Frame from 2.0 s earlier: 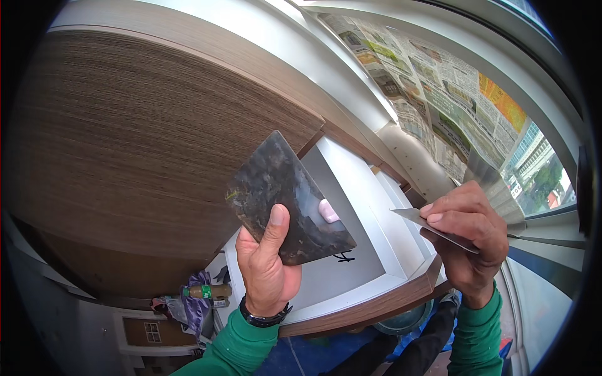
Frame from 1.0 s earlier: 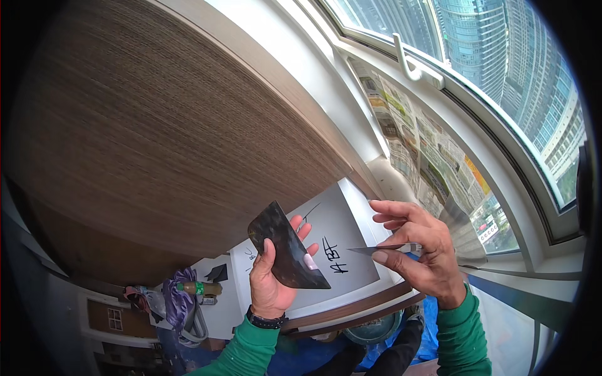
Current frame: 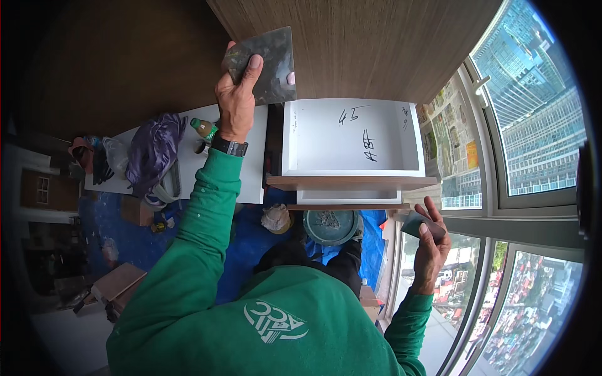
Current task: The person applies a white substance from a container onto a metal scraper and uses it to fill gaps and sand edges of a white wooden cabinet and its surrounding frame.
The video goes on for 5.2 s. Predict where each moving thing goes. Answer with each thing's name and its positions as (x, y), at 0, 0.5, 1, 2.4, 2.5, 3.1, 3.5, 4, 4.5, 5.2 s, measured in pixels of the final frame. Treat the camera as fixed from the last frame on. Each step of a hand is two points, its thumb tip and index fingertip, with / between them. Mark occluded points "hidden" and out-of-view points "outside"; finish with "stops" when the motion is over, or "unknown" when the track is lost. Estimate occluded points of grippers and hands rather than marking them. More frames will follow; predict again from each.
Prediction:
wide metal scraper with putty: (263, 68) (258, 70) (276, 197) (403, 268) (389, 268) (364, 237) (307, 142) (295, 142) (291, 121) (291, 126)
narrow metal scraper: (422, 227) (424, 266) (395, 231) (416, 296) (406, 296) (303, 331) (339, 215) (324, 193) (376, 195) (350, 145)
wood-grain cabinet door with white inner face: (357, 47) (348, 51) (364, 53) (532, 191) (535, 193) (544, 190) (514, 151) stops
left hand: (255, 57)/(250, 45) (241, 62)/(244, 56) (267, 199)/(275, 171) (404, 254)/(425, 242) (389, 248)/(410, 244) (361, 199)/(397, 218) (302, 134)/(325, 129) (295, 134)/(312, 129) (279, 110)/(292, 111) (282, 126)/(285, 117)
right hand: (424, 227)/(421, 225) (426, 266)/(428, 253) (398, 232)/(397, 210) (413, 296)/(412, 293) (407, 294)/(411, 284) (295, 332)/(314, 325) (345, 229)/(333, 205) (330, 214)/(313, 192) (372, 196)/(372, 182) (350, 151)/(350, 141)

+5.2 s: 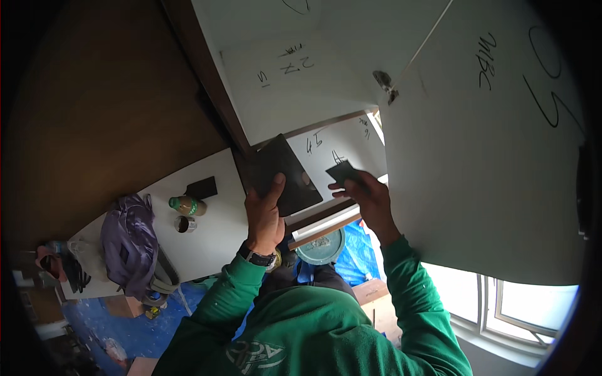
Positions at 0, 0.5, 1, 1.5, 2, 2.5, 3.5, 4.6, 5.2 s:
wide metal scraper with putty: (285, 176) (287, 156) (299, 152) (289, 143) (295, 123) (289, 122) (290, 124) stops
narrow metal scraper: (345, 175) (349, 178) (348, 179) (365, 167) (368, 127) (368, 122) (367, 118) stops
left hand: (279, 179)/(273, 168) (286, 155)/(279, 143) (304, 151)/(301, 137) (280, 131)/(287, 134) (288, 97)/(288, 122) (279, 98)/(277, 123) (281, 101)/(273, 125) stops
right hand: (349, 180)/(343, 171) (352, 194)/(342, 175) (361, 192)/(347, 176) (363, 168)/(361, 172) (367, 126)/(367, 125) (366, 120)/(365, 117) (360, 116)/(367, 112) stops

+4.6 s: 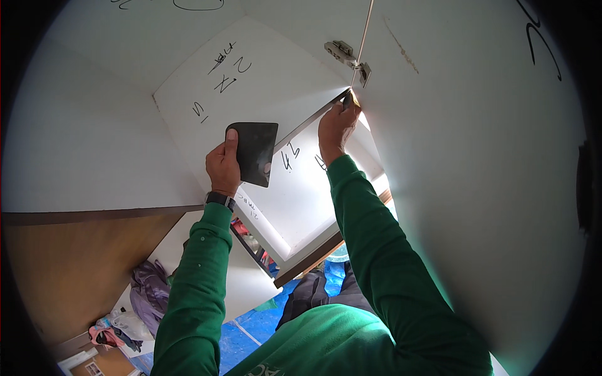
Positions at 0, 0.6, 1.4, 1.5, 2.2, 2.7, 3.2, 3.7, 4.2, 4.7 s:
wide metal scraper with putty: (253, 152) (254, 152) (248, 153) (254, 150) (252, 152) (240, 144) (274, 241) (250, 291) (296, 367) hidden
narrow metal scraper: (346, 102) (344, 102) (344, 107) (351, 107) (349, 106) (335, 172) (335, 260) (385, 314) (447, 316) (439, 162)
wood-grain cabinet door with white inner face: (484, 155) (484, 155) (484, 155) (484, 155) (484, 155) (484, 155) (484, 155) (484, 155) (457, 134) (208, 230)
left hand: (230, 131)/(237, 157) (230, 132)/(236, 158) (225, 132)/(236, 154) (231, 130)/(241, 152) (229, 130)/(238, 155) (214, 125)/(239, 134) (270, 244)/(256, 222) (212, 280)/(246, 289) (308, 366)/(312, 356) (276, 326)/(294, 308)
right hand: (340, 103)/(349, 91) (339, 105)/(347, 91) (339, 110)/(338, 106) (345, 108)/(346, 104) (343, 109)/(344, 104) (336, 180)/(335, 170) (343, 272)/(328, 257) (384, 319)/(380, 315) (448, 322)/(448, 314) (436, 164)/(431, 157)

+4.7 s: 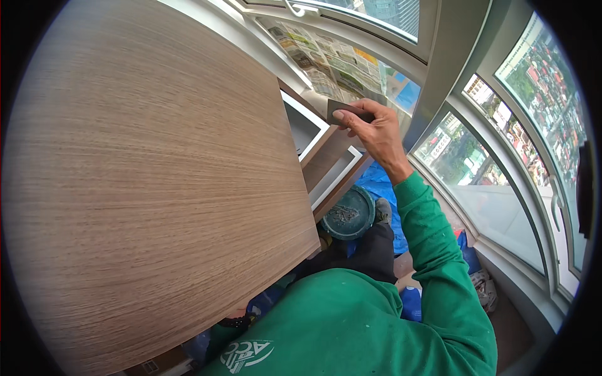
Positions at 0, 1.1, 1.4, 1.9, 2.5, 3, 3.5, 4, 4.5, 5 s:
narrow metal scraper: (349, 114) (289, 76) (287, 74) (285, 71) (287, 71) (285, 71) (284, 75) (305, 79) (287, 80) (286, 82)
right hand: (338, 117)/(341, 112) (287, 81)/(289, 78) (288, 78)/(288, 75) (286, 77)/(285, 75) (287, 76)/(287, 74) (286, 74)/(286, 73) (283, 77)/(289, 75) (302, 81)/(307, 80) (286, 83)/(292, 81) (286, 83)/(292, 82)

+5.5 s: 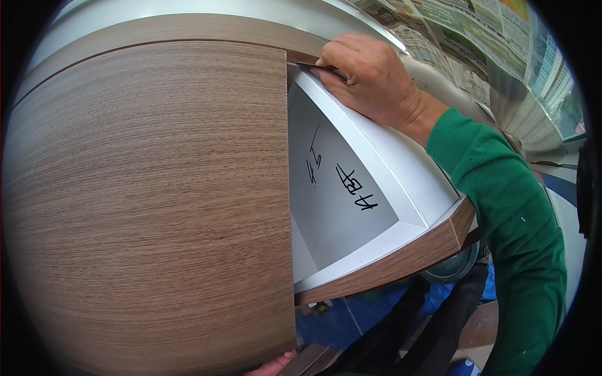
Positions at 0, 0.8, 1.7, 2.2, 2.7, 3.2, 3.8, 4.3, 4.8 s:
wide metal scraper with putty: hidden hidden (268, 348) outside (216, 340) (218, 329) (252, 135) (248, 142) (246, 143)
narrow metal scraper: (320, 68) (503, 98) outside outside (253, 375) (283, 347) (322, 161) (343, 89) (339, 89)
right hand: (323, 73)/(334, 69) (491, 95)/(497, 92) outside outside (244, 374)/(245, 356) (267, 345)/(285, 331) (305, 164)/(327, 145) (326, 86)/(352, 78) (330, 90)/(333, 99)

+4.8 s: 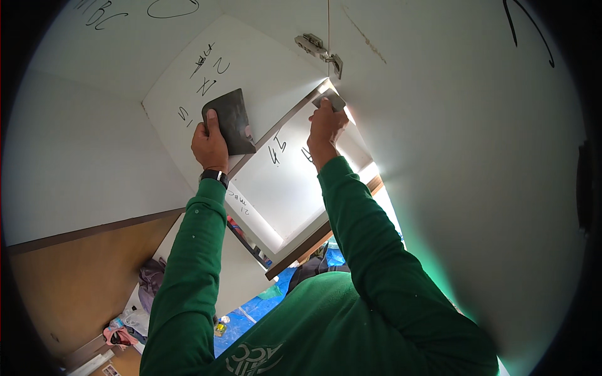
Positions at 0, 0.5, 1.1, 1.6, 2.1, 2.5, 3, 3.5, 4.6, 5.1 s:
narrow metal scraper: (329, 102) (327, 96) (331, 95) (331, 95) (327, 109) (326, 104) (323, 103) (325, 100) (329, 99) (311, 158)
right hand: (326, 101)/(319, 106) (325, 97)/(321, 99) (328, 93)/(328, 92) (328, 94)/(330, 93) (329, 106)/(328, 110) (331, 97)/(330, 103) (329, 97)/(329, 100) (329, 96)/(332, 101) (330, 94)/(329, 97) (310, 156)/(307, 153)

